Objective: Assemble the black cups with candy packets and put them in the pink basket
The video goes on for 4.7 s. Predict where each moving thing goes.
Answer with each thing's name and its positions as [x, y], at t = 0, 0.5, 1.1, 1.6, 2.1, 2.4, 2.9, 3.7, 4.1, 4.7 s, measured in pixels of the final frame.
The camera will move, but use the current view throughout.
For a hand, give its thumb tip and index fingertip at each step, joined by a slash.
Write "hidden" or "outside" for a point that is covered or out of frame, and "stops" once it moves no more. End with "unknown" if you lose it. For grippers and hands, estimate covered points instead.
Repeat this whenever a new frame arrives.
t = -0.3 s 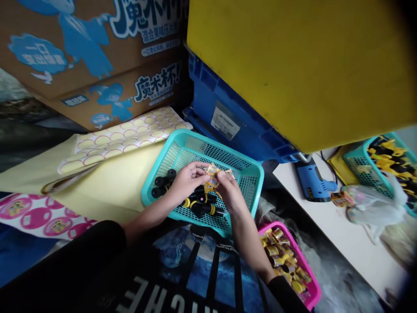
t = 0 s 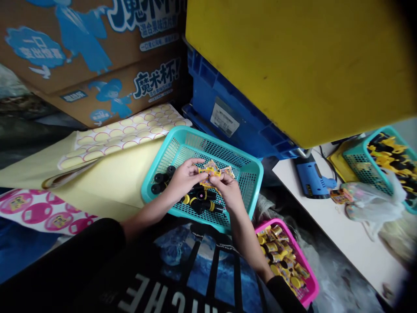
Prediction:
teal plastic basket: [203, 181] [203, 181] [203, 181] [203, 181] [203, 181] [203, 181] [203, 181] [203, 181] [203, 181] [211, 190]
black cup with yellow lid: hidden hidden hidden [183, 176] [195, 163] [195, 168] [198, 172] [201, 180] [233, 193] hidden
orange printed candy wrapper: [210, 171] [191, 162] [161, 152] [166, 158] [175, 161] [182, 165] [187, 168] [198, 179] [231, 192] hidden
left hand: [207, 174]/[204, 162] [188, 163]/[182, 147] [163, 152]/[162, 147] [165, 154]/[168, 151] [172, 157]/[175, 157] [179, 162]/[182, 159] [182, 163]/[187, 159] [209, 189]/[207, 176] [222, 200]/[230, 181] [179, 169]/[176, 159]
right hand: [211, 177]/[216, 184] [192, 158]/[192, 168] [190, 172]/[189, 160] [178, 177]/[177, 171] [198, 169]/[201, 158] [199, 171]/[200, 164] [207, 169]/[203, 168] [216, 178]/[200, 170] [244, 198]/[235, 182] [312, 230]/[306, 222]

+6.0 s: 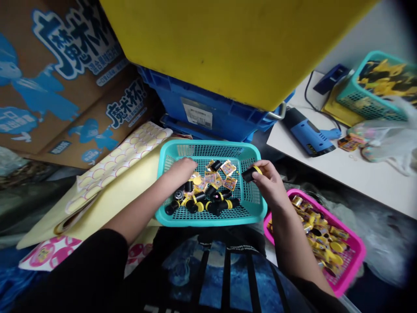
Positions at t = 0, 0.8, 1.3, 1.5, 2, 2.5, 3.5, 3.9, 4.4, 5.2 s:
black cup with yellow lid: [251, 174] [226, 183] [227, 178] [226, 177] [223, 181] [222, 183] [221, 180] [209, 185] [216, 195] hidden
orange printed candy wrapper: hidden [207, 176] [201, 175] [204, 177] [205, 174] [207, 177] [210, 181] [204, 186] [211, 194] hidden
left hand: [191, 172]/[195, 173] [204, 183]/[208, 190] [200, 176]/[196, 165] [205, 179]/[200, 165] [209, 179]/[203, 167] [201, 176]/[201, 175] [209, 184]/[207, 175] [216, 191]/[212, 179] [224, 199]/[218, 178] [204, 190]/[204, 191]
right hand: [252, 173]/[254, 167] [221, 176]/[214, 184] [209, 176]/[216, 184] [211, 175]/[217, 183] [207, 179]/[212, 187] [209, 182]/[207, 180] [221, 189]/[220, 175] [219, 181]/[205, 174] [222, 210]/[217, 187] [221, 177]/[219, 176]

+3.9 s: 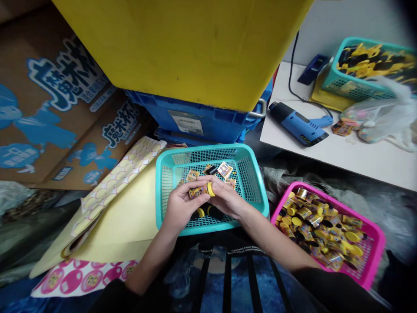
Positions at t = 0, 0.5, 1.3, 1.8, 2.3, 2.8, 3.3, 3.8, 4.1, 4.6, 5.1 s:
black cup with yellow lid: [203, 190] [210, 199] hidden hidden hidden hidden hidden hidden hidden hidden hidden
orange printed candy wrapper: [198, 191] [205, 198] hidden hidden hidden hidden hidden hidden hidden hidden hidden
black cup with yellow lid: hidden hidden hidden hidden hidden [213, 192] [211, 173] [207, 181] [200, 184] [211, 180] hidden
orange printed candy wrapper: hidden hidden hidden [198, 181] [186, 174] [188, 176] [194, 180] [197, 185] [194, 185] [206, 180] hidden
left hand: [209, 195]/[205, 184] [218, 202]/[211, 182] [203, 196]/[203, 196] [199, 182]/[197, 169] [189, 174]/[185, 168] [184, 175]/[183, 176] [192, 180]/[191, 180] [196, 184]/[194, 178] [204, 189]/[202, 179] [217, 184]/[212, 167] [208, 190]/[211, 189]
right hand: [211, 185]/[198, 180] [216, 213]/[210, 191] [218, 180]/[217, 179] [201, 180]/[201, 177] [203, 177]/[200, 184] [215, 195]/[207, 189] [216, 178]/[213, 166] [211, 187]/[208, 177] [206, 184]/[200, 176] [218, 194]/[212, 174] [314, 198]/[316, 199]

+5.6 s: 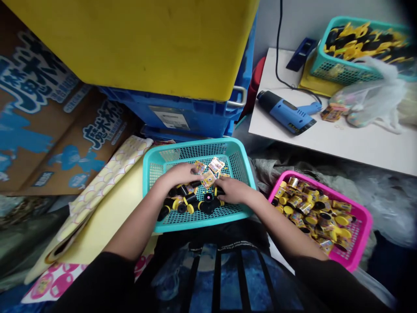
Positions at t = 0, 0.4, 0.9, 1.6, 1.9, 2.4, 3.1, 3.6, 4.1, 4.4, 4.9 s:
black cup with yellow lid: [220, 190] [230, 186] [225, 171] [214, 159] [209, 162] [194, 171] [218, 177] hidden hidden hidden hidden
orange printed candy wrapper: hidden [212, 162] [202, 162] [189, 163] [193, 167] [188, 173] [216, 178] hidden hidden hidden hidden
left hand: [202, 176]/[199, 175] [213, 165]/[214, 162] [201, 165]/[196, 169] [182, 162]/[184, 161] [186, 167]/[187, 164] [198, 179]/[195, 166] [206, 182]/[204, 164] [194, 182]/[195, 177] [201, 174]/[203, 173] [198, 162]/[201, 163] [194, 164]/[197, 164]
right hand: [220, 198]/[214, 190] [231, 190]/[223, 184] [216, 164]/[214, 161] [217, 157]/[211, 149] [213, 163]/[212, 155] [201, 175]/[198, 164] [226, 182]/[225, 168] [296, 174]/[294, 171] [220, 160]/[222, 161] [223, 161]/[224, 163] [219, 165]/[222, 169]

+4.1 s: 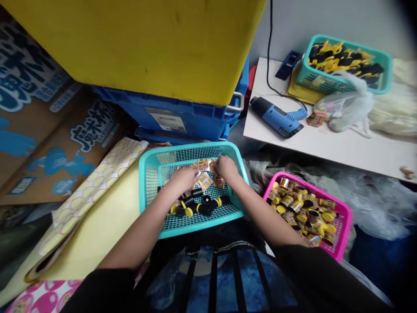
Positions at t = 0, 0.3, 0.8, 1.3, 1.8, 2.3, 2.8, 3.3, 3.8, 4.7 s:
black cup with yellow lid: hidden hidden hidden hidden [177, 190] [166, 175] [169, 179] [158, 177] [162, 181] [158, 177]
orange printed candy wrapper: hidden hidden [195, 169] [177, 175] [152, 171] [157, 178] [156, 178] [151, 180] [157, 182] [155, 178]
left hand: [198, 176]/[199, 175] [195, 165]/[198, 165] [192, 166]/[195, 166] [178, 169]/[175, 165] [150, 170]/[148, 167] [151, 177]/[157, 174] [148, 173]/[158, 172] [163, 183]/[163, 170] [170, 186]/[168, 174] [168, 180]/[165, 170]
right hand: [216, 162]/[218, 163] [220, 163]/[220, 165] [216, 167]/[218, 171] [195, 195]/[192, 189] [178, 197]/[175, 186] [170, 175]/[170, 169] [174, 182]/[171, 173] [163, 180]/[161, 172] [168, 178]/[164, 174] [193, 158]/[188, 164]

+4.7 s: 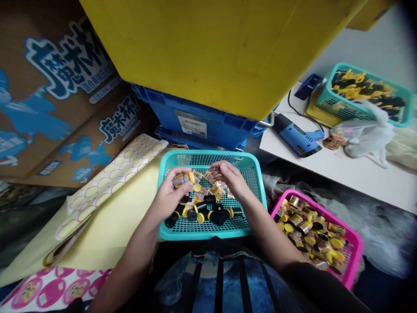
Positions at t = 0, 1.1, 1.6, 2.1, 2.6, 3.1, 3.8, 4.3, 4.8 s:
black cup with yellow lid: hidden hidden [183, 201] [190, 193] [202, 180] [190, 185] [190, 190] [173, 168] [184, 180]
orange printed candy wrapper: [212, 175] [195, 168] [173, 172] [180, 181] [187, 181] [185, 185] [186, 190] [172, 168] [183, 181]
left hand: [194, 184]/[191, 173] [195, 171]/[189, 159] [171, 171]/[169, 167] [174, 179]/[176, 176] [181, 180]/[185, 176] [194, 189]/[191, 177] [199, 195]/[196, 183] [182, 172]/[176, 159] [178, 173]/[180, 167]
right hand: [217, 165]/[208, 170] [197, 170]/[199, 176] [186, 207]/[176, 201] unknown

